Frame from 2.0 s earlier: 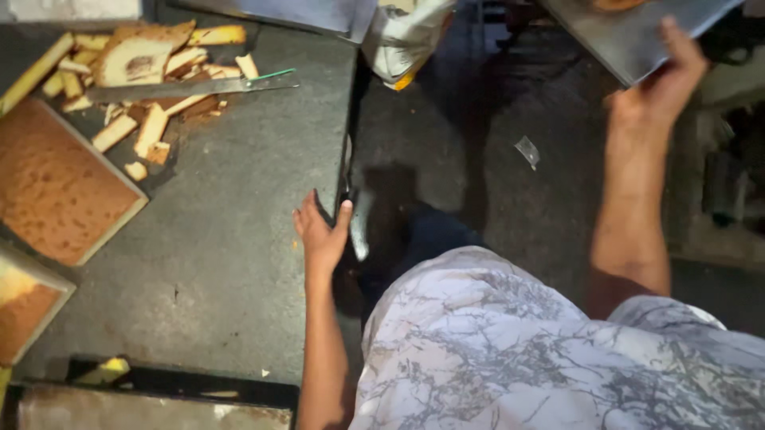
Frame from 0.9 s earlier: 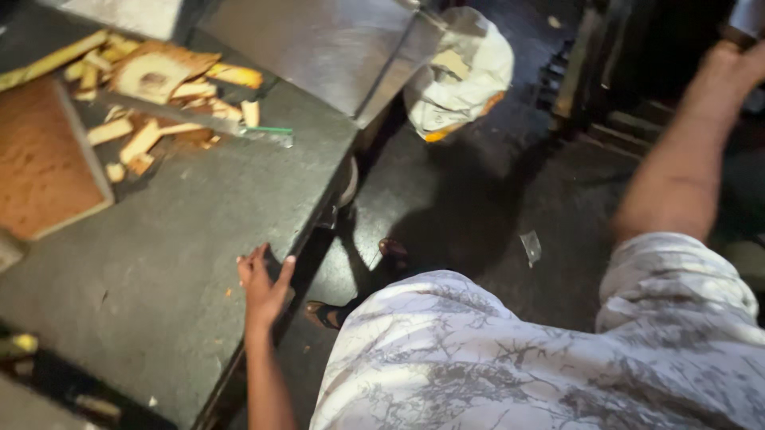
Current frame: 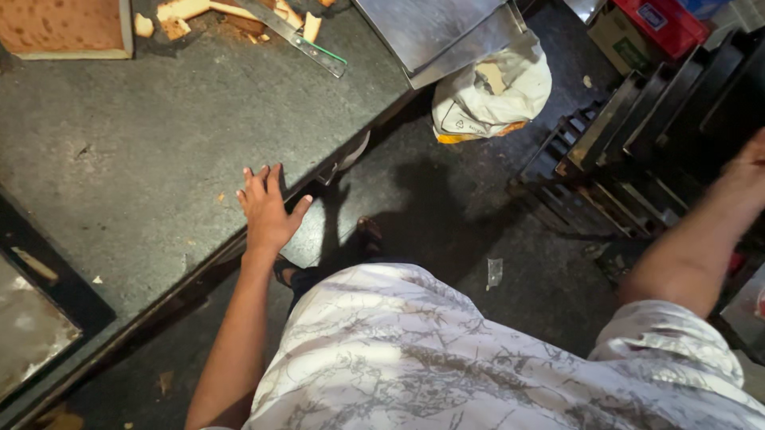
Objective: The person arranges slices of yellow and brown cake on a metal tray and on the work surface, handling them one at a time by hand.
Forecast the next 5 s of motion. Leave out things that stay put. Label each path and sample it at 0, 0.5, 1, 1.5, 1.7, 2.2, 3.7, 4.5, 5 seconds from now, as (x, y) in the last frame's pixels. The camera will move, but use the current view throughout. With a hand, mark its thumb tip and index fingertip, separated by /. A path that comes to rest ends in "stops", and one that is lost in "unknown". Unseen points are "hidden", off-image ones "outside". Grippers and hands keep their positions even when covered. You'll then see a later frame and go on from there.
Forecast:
large flour-stained baking tray: (30, 325) (30, 325) (30, 325) (30, 325) (30, 325) outside hidden hidden hidden
left hand: (310, 199)/(275, 165) (311, 199)/(270, 161) (178, 238)/(128, 232) (174, 251)/(121, 247) (165, 252)/(110, 246) outside/(32, 366) unknown
right hand: outside/(762, 120) (460, 120)/(466, 111) (334, 158)/(335, 152) (216, 188)/(206, 143) (216, 191)/(202, 140) (217, 153)/(209, 125) unknown

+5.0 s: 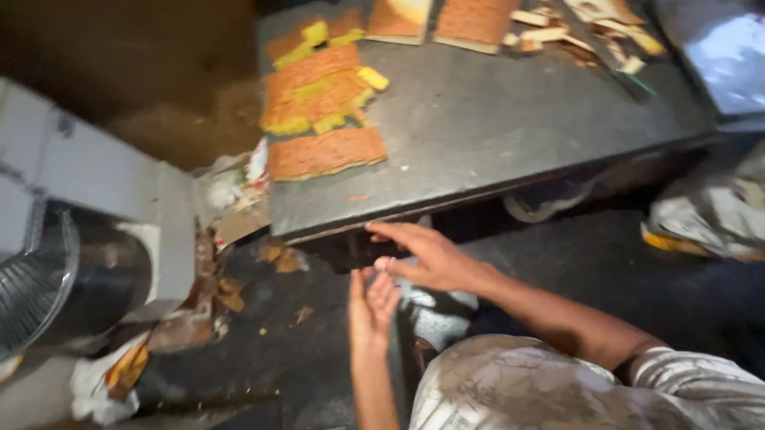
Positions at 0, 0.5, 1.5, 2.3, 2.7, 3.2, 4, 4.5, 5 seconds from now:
shiny steel tray: (720, 54) (720, 54) (720, 54) (720, 54) (720, 54) (720, 54) (720, 54) (720, 54) (747, 39)
left hand: (354, 274)/(373, 268) (344, 177)/(346, 174) (442, 112)/(425, 101) stops
right hand: (384, 261)/(373, 223) (545, 161)/(543, 150) (530, 73)/(535, 63) outside outside outside outside outside (682, 63)/(691, 53)

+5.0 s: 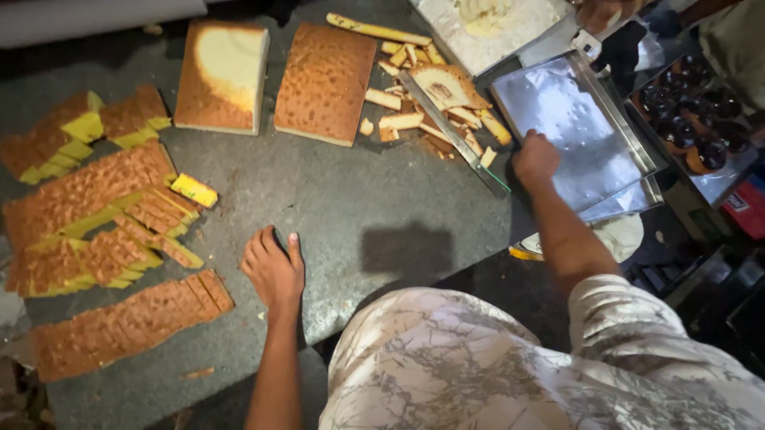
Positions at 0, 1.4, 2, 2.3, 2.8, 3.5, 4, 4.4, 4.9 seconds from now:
shiny steel tray: (571, 131) (368, 224) (352, 225) stops
long green-handled knife: (454, 135) (454, 135) (454, 135) (444, 121) (419, 150) (426, 153) stops
thin rounded cake offcut: (445, 88) (445, 88) (445, 88) (445, 88) (445, 88) (441, 90) (427, 87) (480, 50) (488, 76)
left hand: (293, 237)/(268, 227) (211, 266)/(231, 245) (155, 322)/(190, 295) (202, 300)/(235, 277) (259, 248)/(282, 241) (288, 241)/(307, 233) (315, 223)/(331, 217) (307, 211)/(330, 208) (396, 80)/(411, 97)
right hand: (525, 150)/(530, 140) (354, 287)/(319, 260) (355, 211)/(357, 184) (459, 161)/(478, 136) (444, 174)/(449, 154) (456, 79)/(482, 77) (437, 86)/(451, 83) (491, 73)/(500, 37) (507, 94)/(503, 73)

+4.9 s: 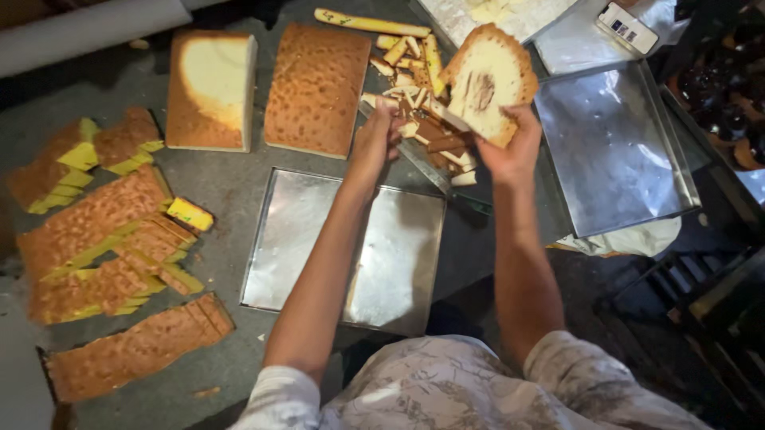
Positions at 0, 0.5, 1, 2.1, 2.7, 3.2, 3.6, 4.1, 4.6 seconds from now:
thin rounded cake offcut: (488, 84) (489, 118) (474, 105) (424, 94) stops
left hand: (378, 102)/(401, 112) (485, 129)/(475, 113) (480, 179)/(460, 158) (352, 156)/(391, 156) (95, 368)/(135, 333) outside outside outside (97, 390)/(85, 402)
right hand: (508, 106)/(505, 80) (528, 109)/(493, 91) (473, 96)/(449, 105) (463, 87)/(450, 93) outside/(46, 401) outside outside (270, 338)/(288, 319) (326, 339)/(327, 332)

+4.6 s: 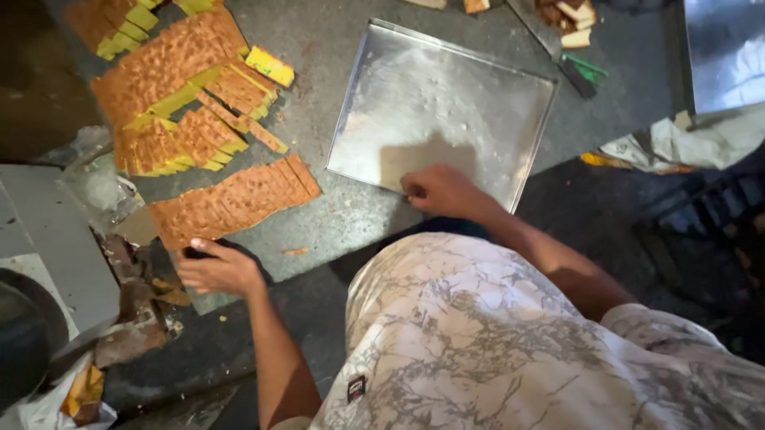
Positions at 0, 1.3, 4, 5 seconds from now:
left hand: (196, 239)/(183, 252) (165, 227)/(146, 226) (163, 222)/(153, 229) (165, 215)/(152, 224)
right hand: (414, 202)/(415, 196) (330, 160)/(339, 128) unknown

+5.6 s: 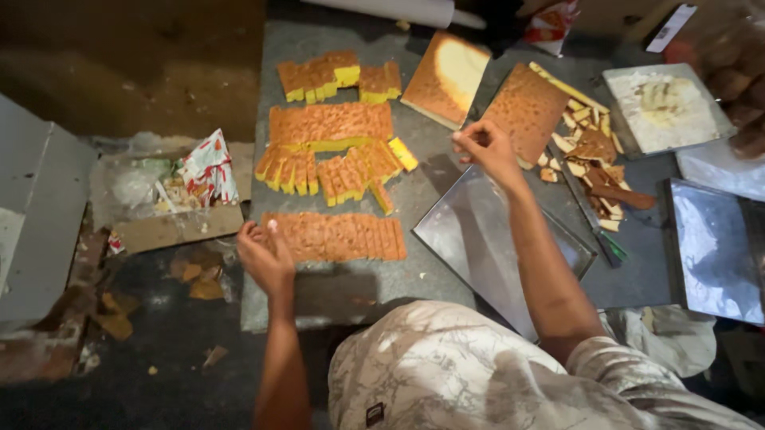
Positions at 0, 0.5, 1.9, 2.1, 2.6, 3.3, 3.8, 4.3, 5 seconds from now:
small stack of yellow cake slices: (387, 159) (387, 159) (392, 156) (407, 152) (393, 157) (443, 142) (500, 174) (498, 165) (486, 160)
right hand: (460, 139)/(465, 140) (408, 176)/(419, 138) (398, 159)/(417, 136) (422, 152)/(423, 154) (398, 186)/(412, 138) (454, 150)/(461, 146) (505, 180)/(507, 181) (514, 168)/(527, 171) (376, 144)/(397, 106)

